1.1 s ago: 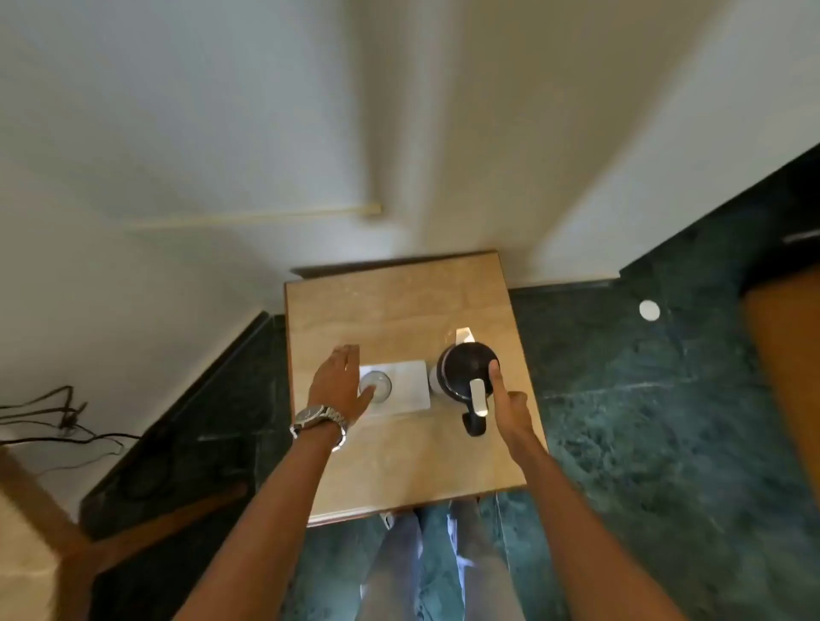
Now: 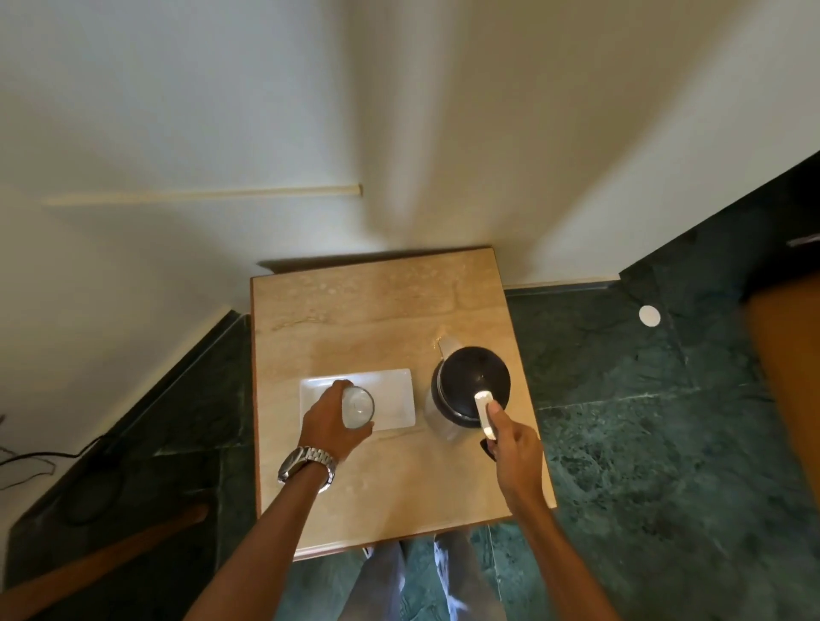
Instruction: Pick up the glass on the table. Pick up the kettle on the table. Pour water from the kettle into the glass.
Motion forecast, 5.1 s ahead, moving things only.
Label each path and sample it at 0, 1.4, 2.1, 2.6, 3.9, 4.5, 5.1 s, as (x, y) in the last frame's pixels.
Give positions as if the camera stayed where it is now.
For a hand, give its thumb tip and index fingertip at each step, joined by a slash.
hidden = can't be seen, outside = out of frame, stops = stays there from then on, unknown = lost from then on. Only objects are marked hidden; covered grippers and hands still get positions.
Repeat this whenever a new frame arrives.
clear drinking glass: (355, 407) (319, 516) (303, 495) (291, 473) (296, 493) (306, 486) (304, 473)
steel kettle with black lid and handle: (466, 388) (543, 552) (530, 525) (537, 531) (616, 535) (600, 506) (582, 421)
left hand: (376, 427)/(355, 391) (368, 564)/(312, 452) (356, 532)/(292, 432) (343, 516)/(280, 409) (353, 548)/(284, 430) (359, 545)/(290, 428) (358, 530)/(290, 413)
right hand: (492, 405)/(490, 448) (454, 452)/(579, 500) (335, 426)/(475, 441) (206, 447)/(434, 424) (234, 453)/(418, 448) (230, 414)/(416, 427) (260, 382)/(424, 372)

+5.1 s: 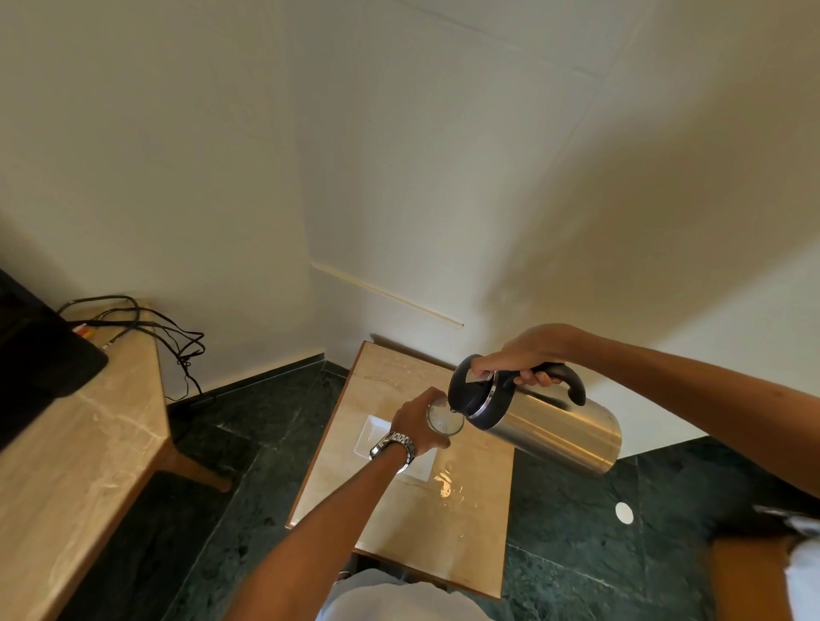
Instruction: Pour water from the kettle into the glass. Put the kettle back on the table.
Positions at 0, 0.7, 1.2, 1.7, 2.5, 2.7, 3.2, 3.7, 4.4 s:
clear drinking glass: (445, 417) (445, 415) (444, 412) (443, 409) (441, 411) (439, 412) (436, 414) (409, 434) (402, 442)
steel kettle with black lid and handle: (537, 416) (535, 410) (532, 403) (532, 401) (533, 409) (532, 410) (510, 428) (485, 462) (478, 456)
left hand: (455, 442)/(444, 398) (455, 440)/(445, 397) (453, 438)/(443, 395) (452, 434)/(443, 392) (450, 436)/(441, 394) (450, 437)/(440, 395) (449, 437)/(433, 396) (421, 454)/(408, 421) (414, 460)/(397, 434)
right hand: (475, 376)/(506, 392) (475, 370)/(508, 383) (468, 360)/(502, 373) (473, 357)/(494, 366) (472, 368)/(500, 388) (475, 371)/(504, 388) (505, 378)/(524, 415) (519, 459)/(496, 493) (493, 477)/(476, 474)

